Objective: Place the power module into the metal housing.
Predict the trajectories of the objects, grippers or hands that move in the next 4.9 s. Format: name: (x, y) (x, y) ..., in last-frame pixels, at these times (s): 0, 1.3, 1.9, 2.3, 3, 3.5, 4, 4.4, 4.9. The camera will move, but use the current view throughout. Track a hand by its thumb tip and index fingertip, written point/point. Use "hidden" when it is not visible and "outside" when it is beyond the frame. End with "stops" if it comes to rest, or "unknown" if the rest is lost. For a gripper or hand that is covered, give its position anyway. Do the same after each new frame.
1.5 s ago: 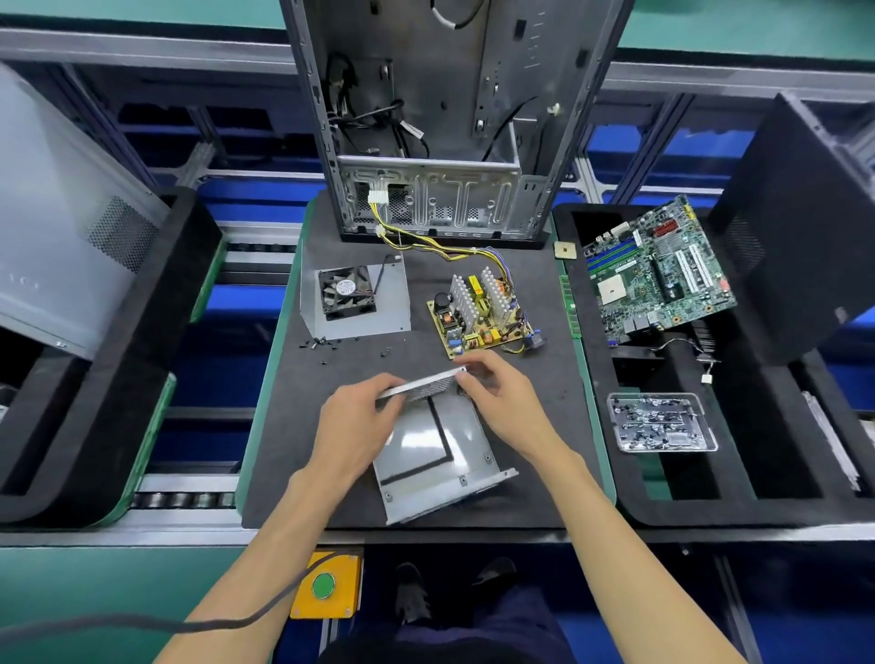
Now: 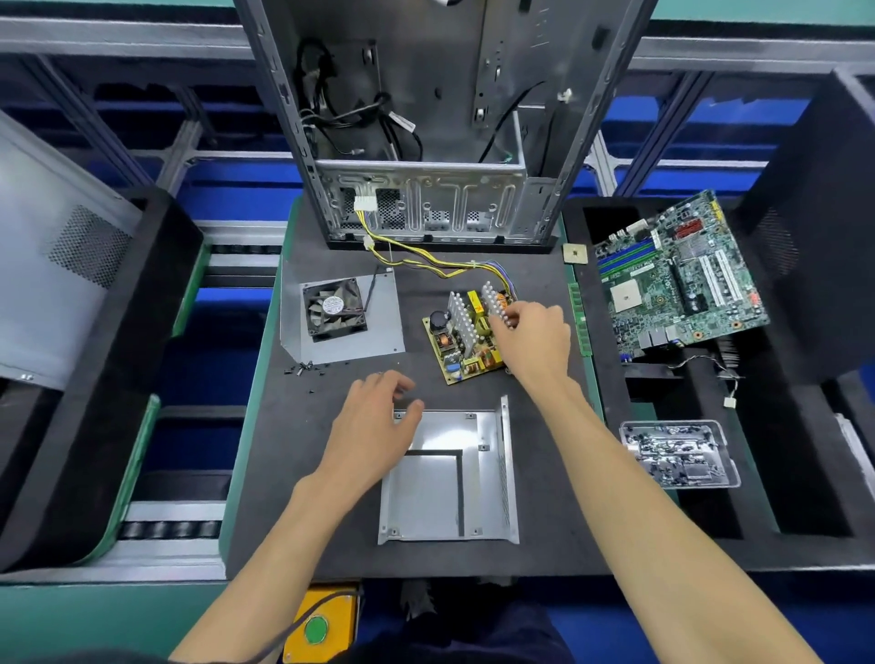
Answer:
power module circuit board with yellow wires: (472, 335) (454, 299) (415, 424) (440, 465) (441, 481) (437, 486) stops
left hand: (416, 398)/(412, 383) (344, 280)/(328, 281) (385, 381)/(391, 339) (441, 503)/(424, 391) (436, 500)/(423, 426) (436, 504)/(427, 440) (433, 504)/(426, 444) (438, 506)/(427, 436) (440, 510)/(429, 447)
right hand: (497, 312)/(504, 313) (488, 264)/(493, 259) (411, 373)/(411, 357) (432, 411)/(437, 400) (429, 434)/(431, 417) (503, 378)/(483, 411) (473, 402)/(468, 403) (468, 378)/(460, 373) (467, 390)/(460, 384)

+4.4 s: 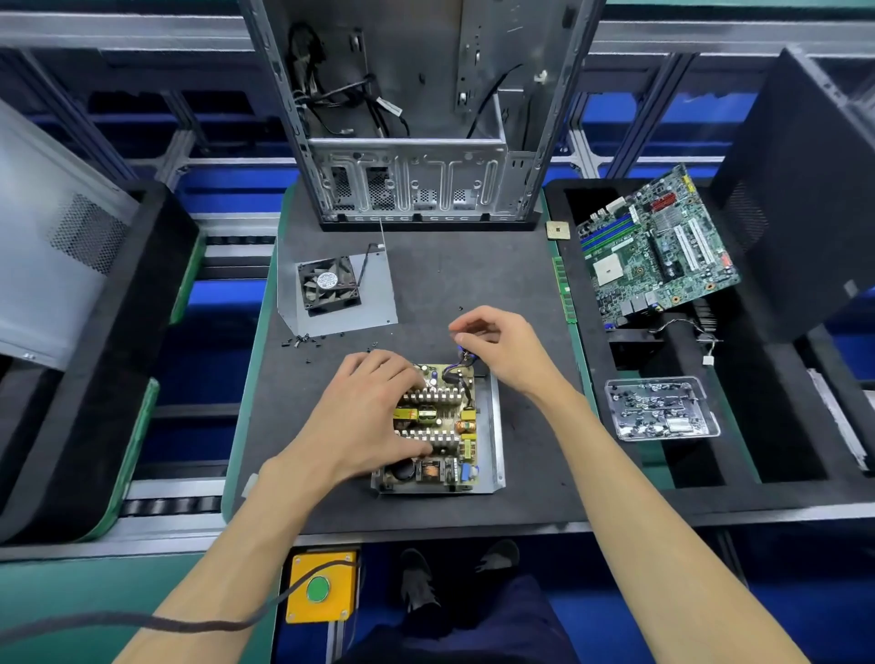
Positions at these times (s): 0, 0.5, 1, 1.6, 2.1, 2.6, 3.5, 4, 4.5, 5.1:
power module circuit board with yellow wires: (431, 429) (426, 434) (427, 437) (429, 434) (429, 434) (429, 437) (429, 439) (428, 447) (429, 439) (427, 437)
left hand: (433, 451)/(421, 389) (435, 458)/(423, 401) (391, 421)/(362, 374) (339, 344)/(355, 339) (345, 380)/(340, 382) (370, 393)/(355, 372) (384, 496)/(392, 405) (429, 484)/(423, 407) (437, 480)/(438, 427) (419, 456)/(420, 443)
right hand: (458, 337)/(451, 332) (458, 350)/(451, 344) (427, 354)/(428, 349) (401, 390)/(400, 336) (399, 384)/(394, 361) (394, 407)/(402, 364) (405, 448)/(405, 384) (470, 365)/(462, 329) (487, 364)/(489, 344) (486, 364)/(488, 342)

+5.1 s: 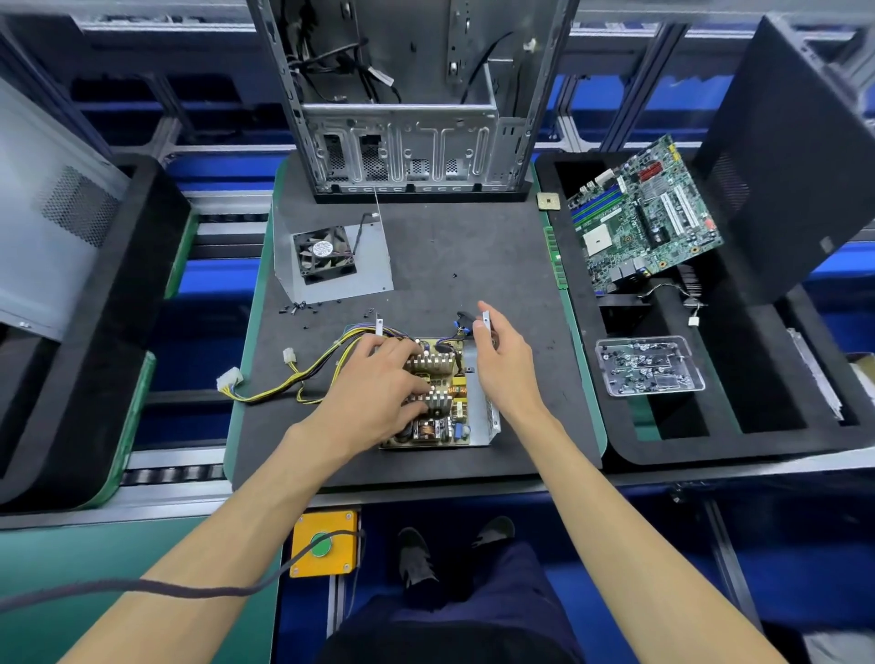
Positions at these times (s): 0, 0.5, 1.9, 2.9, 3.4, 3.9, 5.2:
left hand: (417, 410)/(417, 398) (423, 399)/(423, 387) (417, 405)/(420, 361) (469, 330)/(452, 296) (456, 331)/(447, 315) (477, 351)/(473, 326) (372, 327)/(345, 301)
right hand: (481, 321)/(482, 302) (481, 320)/(479, 302) (478, 320)/(464, 308) (483, 319)/(469, 313) (480, 318)/(472, 308) (478, 316)/(474, 306) (473, 316)/(467, 313)

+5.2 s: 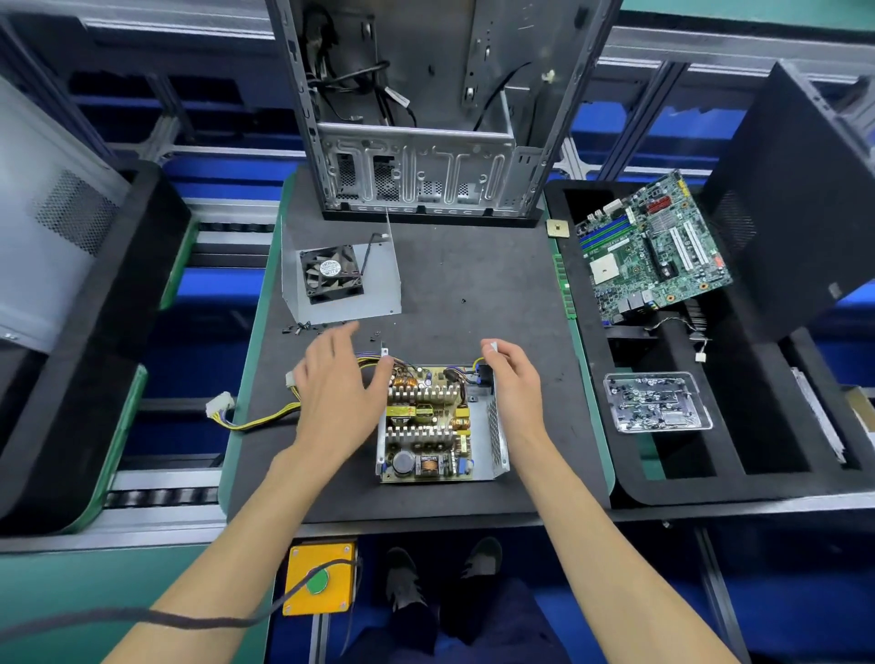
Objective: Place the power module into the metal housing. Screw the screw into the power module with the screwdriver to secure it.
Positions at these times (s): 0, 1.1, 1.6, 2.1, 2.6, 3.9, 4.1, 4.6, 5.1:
yellow and black screwdriver: hidden hidden outside outside outside (399, 338) (396, 339) (406, 336) (430, 329)
left hand: (383, 356)/(355, 327) (92, 640)/(127, 612) outside outside outside (297, 359)/(305, 349) (302, 354)/(309, 345) (300, 343)/(305, 350) (352, 305)/(364, 297)
right hand: (485, 347)/(479, 343) (258, 490)/(243, 496) outside outside outside (406, 349)/(403, 345) (400, 349)/(397, 346) (412, 347)/(405, 343) (434, 340)/(430, 339)

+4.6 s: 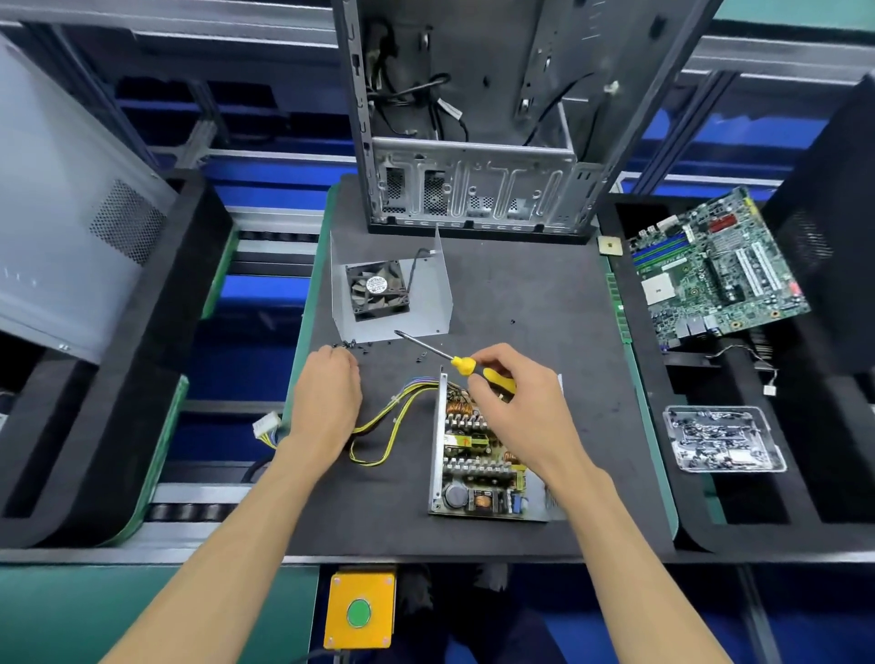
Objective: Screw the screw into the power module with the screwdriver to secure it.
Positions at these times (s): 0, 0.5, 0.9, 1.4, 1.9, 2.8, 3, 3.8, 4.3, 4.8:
yellow and black screwdriver: (468, 367) (492, 359) (504, 368) (500, 372) (504, 367) (573, 342) (588, 333) (585, 339) (559, 360) (555, 366)
small black screw: hidden (425, 317) (433, 325) (433, 326) (435, 326) (487, 319) (500, 316) (538, 360) hidden hidden
left hand: (346, 363)/(350, 370) (407, 329)/(420, 321) (423, 323)/(438, 318) (427, 326)/(443, 327) (426, 324)/(439, 324) (482, 318)/(490, 322) (494, 314)/(501, 317) (504, 390)/(500, 381) (481, 390)/(475, 388) (481, 386)/(473, 386)
right hand: (471, 377)/(466, 374) (494, 369)/(491, 369) (505, 378)/(503, 378) (503, 381)/(499, 383) (507, 377)/(504, 379) (582, 338)/(583, 341) (596, 330)/(597, 329) (584, 311)/(591, 336) (549, 337)/(565, 356) (543, 345)/(558, 362)

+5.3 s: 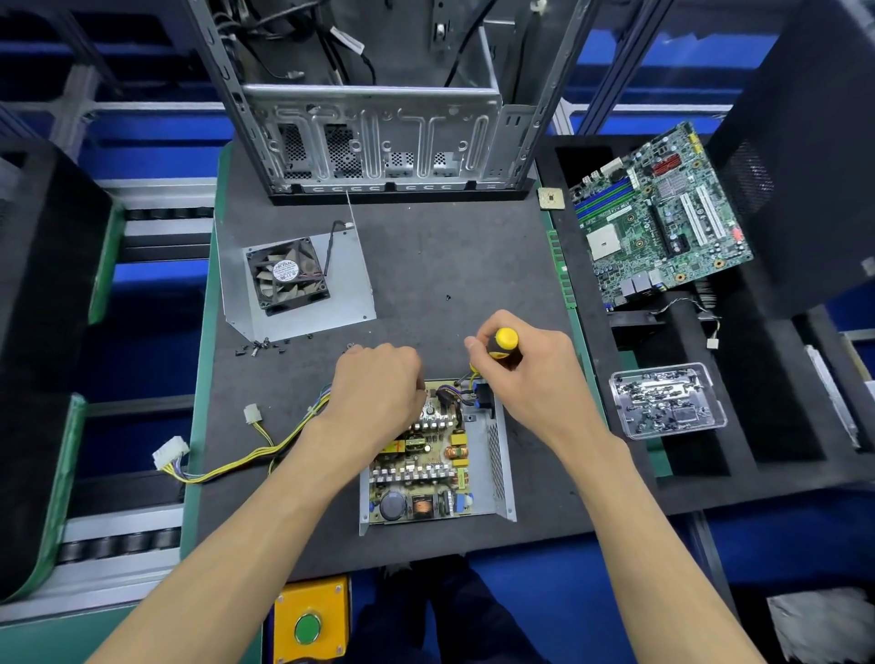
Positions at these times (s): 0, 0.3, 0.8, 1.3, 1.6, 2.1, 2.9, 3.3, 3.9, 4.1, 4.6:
yellow and black screwdriver: (487, 360) (480, 360) (470, 359) (465, 361) (468, 364) (444, 353) (467, 357) (463, 354) (480, 350) (524, 308) (541, 291)
left hand: (418, 378)/(411, 379) (424, 364)/(431, 365) (470, 352)/(487, 348) (488, 359)/(496, 333) (461, 363)/(492, 363) (467, 353)/(457, 341) (478, 361)/(487, 339) (468, 348)/(490, 331) (467, 354)/(492, 313) (409, 298)/(429, 288) (446, 300)/(442, 300)
right hand: (469, 339)/(487, 354) (444, 347)/(471, 365) (457, 371)/(453, 369) (459, 371)/(445, 369) (464, 372)/(454, 357) (446, 367)/(467, 358) (465, 368)/(461, 355) (456, 364)/(444, 343) (461, 354)/(484, 346) (522, 289)/(532, 299) (558, 277)/(548, 288)

